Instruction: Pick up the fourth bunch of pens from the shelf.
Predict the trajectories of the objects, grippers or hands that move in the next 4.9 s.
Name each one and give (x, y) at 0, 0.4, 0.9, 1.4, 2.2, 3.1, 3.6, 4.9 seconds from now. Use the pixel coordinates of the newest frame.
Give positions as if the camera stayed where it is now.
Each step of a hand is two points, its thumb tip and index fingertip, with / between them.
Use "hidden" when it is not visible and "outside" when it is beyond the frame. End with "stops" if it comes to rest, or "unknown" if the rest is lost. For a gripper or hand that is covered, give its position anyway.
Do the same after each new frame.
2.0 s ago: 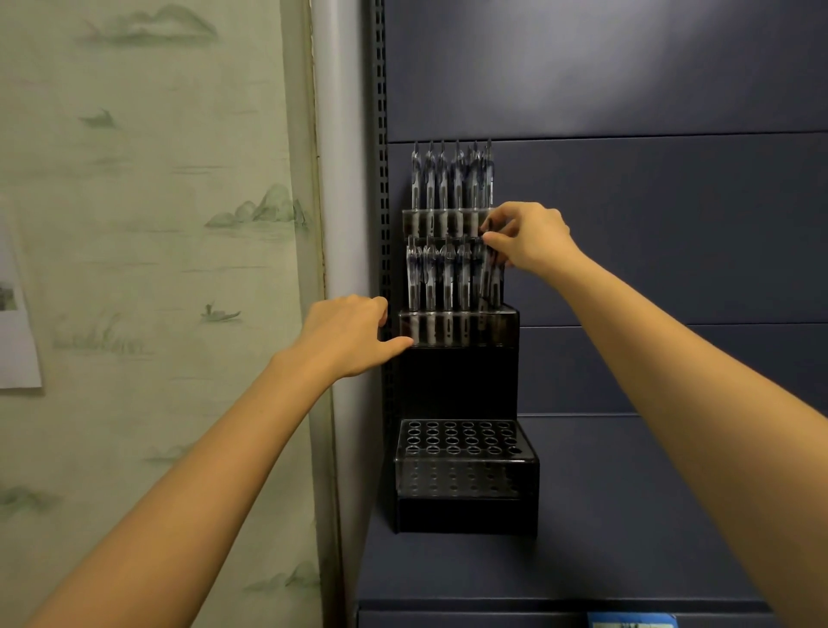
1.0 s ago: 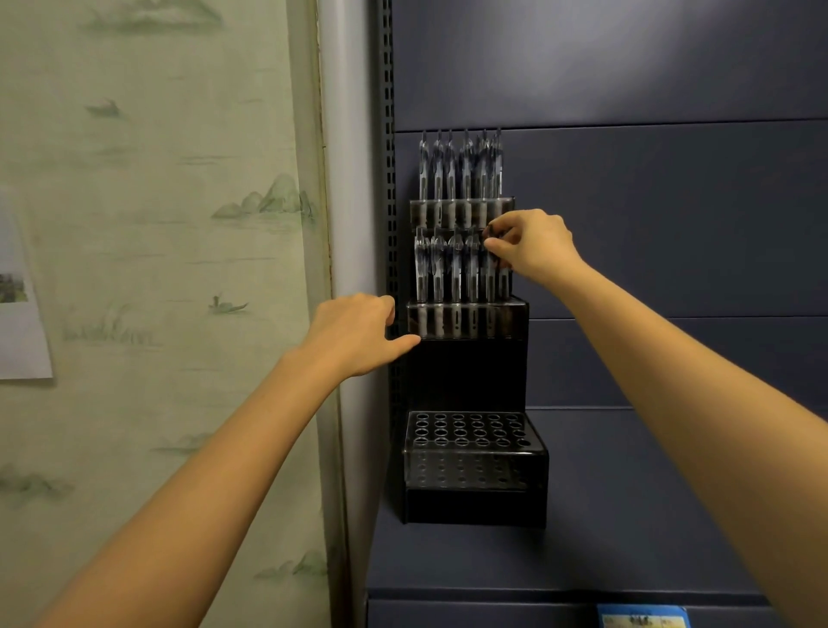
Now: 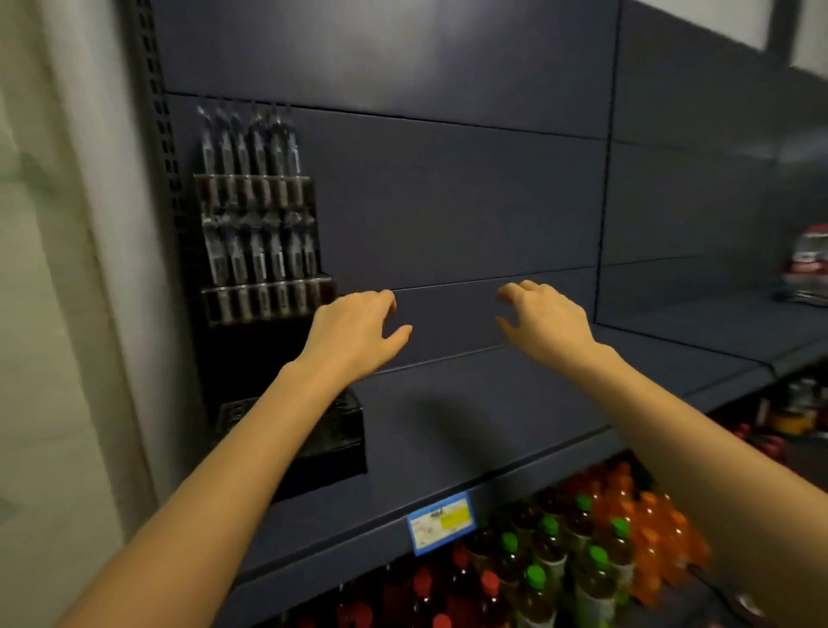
bunch of black gel pens: hidden hidden hidden hidden hidden (822, 298) (826, 297) (801, 294)
left hand: (413, 316)/(394, 299) (645, 343)/(619, 320) outside outside outside outside/(807, 285) (823, 289)/(820, 299) (800, 297)/(804, 295)
right hand: (497, 310)/(499, 283) (758, 354)/(758, 332) outside outside outside outside outside/(822, 281) (827, 284)/(814, 285)

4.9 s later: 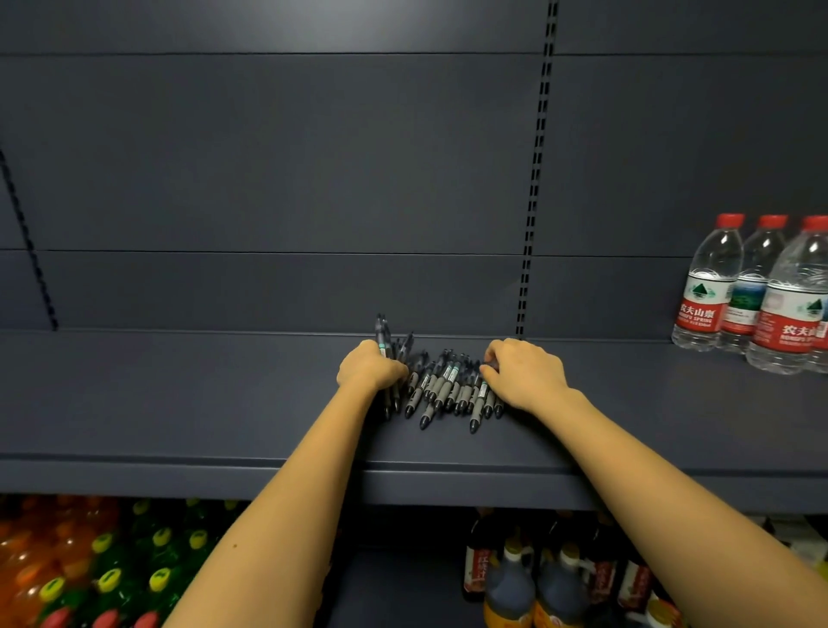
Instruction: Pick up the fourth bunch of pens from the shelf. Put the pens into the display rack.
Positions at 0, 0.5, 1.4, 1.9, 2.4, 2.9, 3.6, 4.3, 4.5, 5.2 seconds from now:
bunch of black gel pens: (391, 363) (357, 321) outside hidden outside outside outside outside outside outside
left hand: (403, 368)/(383, 365) (369, 332)/(353, 324) outside unknown
right hand: (483, 356)/(488, 351) (468, 341)/(469, 328) outside outside outside outside outside outside outside outside

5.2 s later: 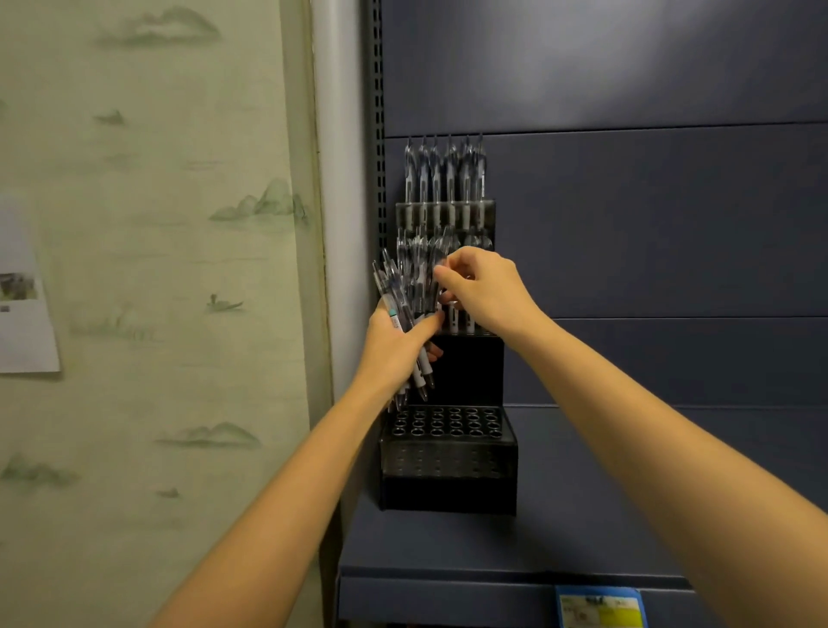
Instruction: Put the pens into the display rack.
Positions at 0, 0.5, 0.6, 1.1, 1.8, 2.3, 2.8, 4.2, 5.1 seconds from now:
bunch of black gel pens: (404, 324) (395, 320) (390, 317) (383, 312) (379, 321) (355, 330) (337, 361) (337, 367) (361, 375)
black gel pen: (437, 291) (494, 218) (494, 230) (480, 277) (466, 279) stops
black gel pen: hidden hidden hidden hidden hidden (372, 317) (397, 289) (399, 375) (401, 383)
left hand: (441, 306)/(433, 302) (423, 301)/(412, 309) (420, 297)/(409, 313) (413, 294)/(404, 327) (402, 313)/(393, 328) (381, 320)/(375, 323) (363, 348)/(359, 354) (366, 353)/(356, 349) (395, 355)/(386, 376)
right hand: (435, 263)/(437, 276) (503, 188)/(505, 190) (499, 200)/(502, 203) (479, 252)/(487, 255) (405, 272)/(403, 271) (367, 292)/(375, 295) (407, 239)/(414, 243) (391, 347)/(408, 345) (385, 278)/(393, 277)

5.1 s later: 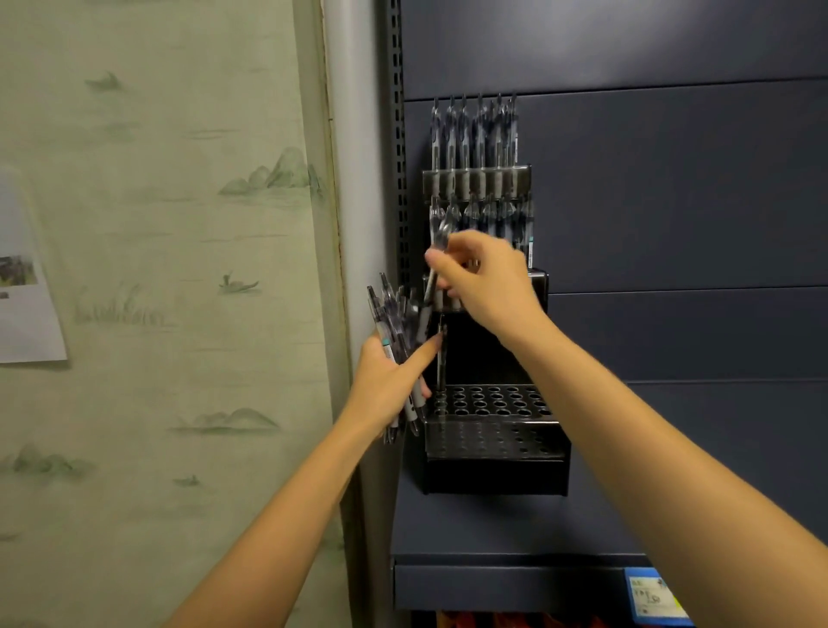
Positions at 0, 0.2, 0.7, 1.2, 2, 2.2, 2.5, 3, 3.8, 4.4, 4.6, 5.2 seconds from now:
bunch of black gel pens: (399, 355) (386, 365) (378, 356) (375, 358) (393, 358) (395, 354) (395, 352) (391, 346) (388, 350) (380, 352) (383, 352) (398, 351)
black gel pen: (432, 278) (460, 263) (461, 331) (455, 357) stops
black gel pen: hidden hidden hidden hidden hidden hidden (409, 346) (407, 324) (445, 266) (478, 335) (474, 354) (474, 365)
left hand: (436, 333)/(424, 355) (413, 341)/(410, 336) (404, 332)/(401, 324) (403, 334)/(400, 328) (419, 335)/(417, 339) (426, 330)/(421, 346) (427, 329)/(422, 348) (420, 324)/(416, 336) (414, 332)/(415, 326) (406, 326)/(407, 322) (411, 325)/(412, 320) (429, 326)/(426, 325)
right hand: (426, 249)/(431, 248) (455, 225)/(464, 211) (454, 307)/(460, 286) (448, 338)/(456, 326) (410, 302)/(408, 300) (408, 309)/(405, 308) (406, 303)/(404, 307) (408, 281)/(407, 285) (473, 206)/(468, 208) (479, 285)/(479, 285) (469, 315)/(471, 311) (418, 284)/(424, 293)

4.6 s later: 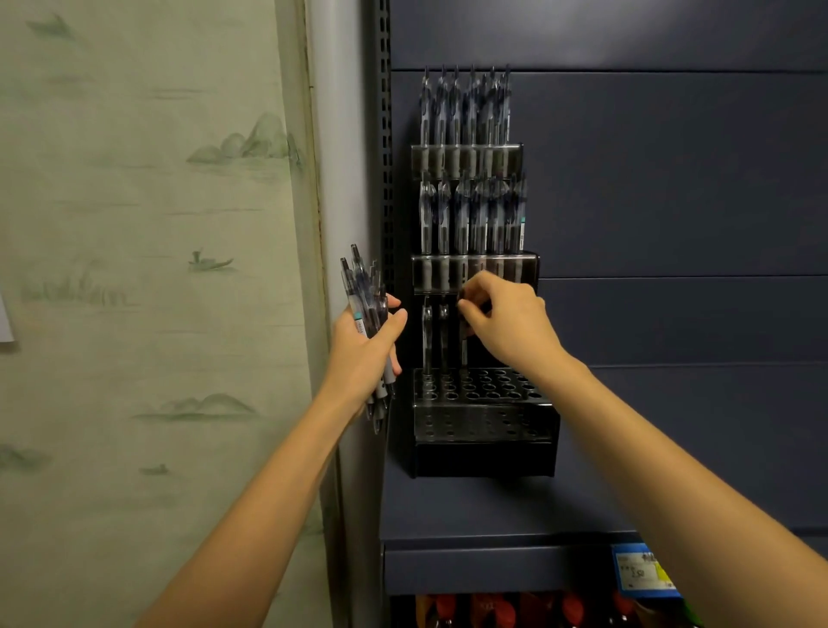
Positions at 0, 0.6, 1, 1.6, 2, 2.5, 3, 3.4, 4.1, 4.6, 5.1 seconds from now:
bunch of black gel pens: (370, 334) (386, 333) (399, 332) (400, 318) (386, 327) (390, 327) (392, 328) (398, 326) (410, 316) (411, 308) (417, 303)
black gel pen: hidden hidden (406, 295) (438, 252) (497, 259) (494, 313) (492, 330) (484, 346) stops
black gel pen: hidden hidden hidden hidden hidden hidden hidden hidden hidden (446, 268) (468, 225)
left hand: (400, 306)/(400, 301) (419, 307)/(416, 306) (434, 310)/(427, 300) (453, 291)/(430, 291) (427, 303)/(414, 298) (430, 304)/(418, 299) (432, 305)/(422, 298) (439, 301)/(426, 295) (449, 289)/(444, 287) (455, 280)/(446, 286) (458, 283)/(452, 290)
right hand: (459, 296)/(461, 293) (411, 262)/(416, 272) (390, 256)/(397, 262) (424, 210)/(429, 218) (488, 200)/(498, 206) (486, 260)/(493, 258) (482, 274)/(489, 274) (468, 313)/(483, 310) (414, 270)/(425, 271) (436, 226)/(441, 234) (469, 168)/(473, 177)

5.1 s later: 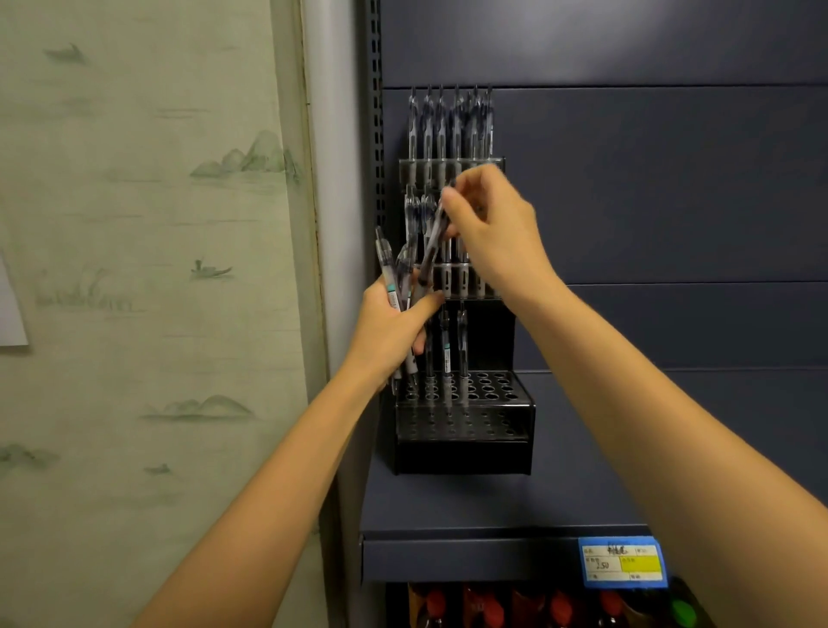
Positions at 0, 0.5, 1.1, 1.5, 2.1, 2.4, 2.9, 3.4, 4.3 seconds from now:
bunch of black gel pens: (399, 308) (385, 326) (386, 326) (385, 323) (402, 320) (405, 320) (401, 326) (395, 321) (380, 341)
black gel pen: (436, 237) (489, 256) (485, 332) (480, 348) stops
black gel pen: hidden hidden hidden hidden hidden (424, 299) (484, 239) (511, 314) (502, 354)
left hand: (437, 289)/(431, 296) (417, 307)/(414, 307) (417, 306)/(417, 306) (417, 304)/(415, 304) (435, 304)/(437, 304) (442, 302)/(440, 299) (429, 309)/(420, 317) (424, 303)/(414, 309) (410, 323)/(400, 330)
right hand: (442, 183)/(447, 192) (506, 197)/(511, 202) (481, 292)/(488, 289) (474, 305)/(483, 302) (403, 276)/(415, 279) (420, 263)/(428, 269) (498, 175)/(499, 178) (512, 263)/(516, 257) (481, 288)/(486, 286)

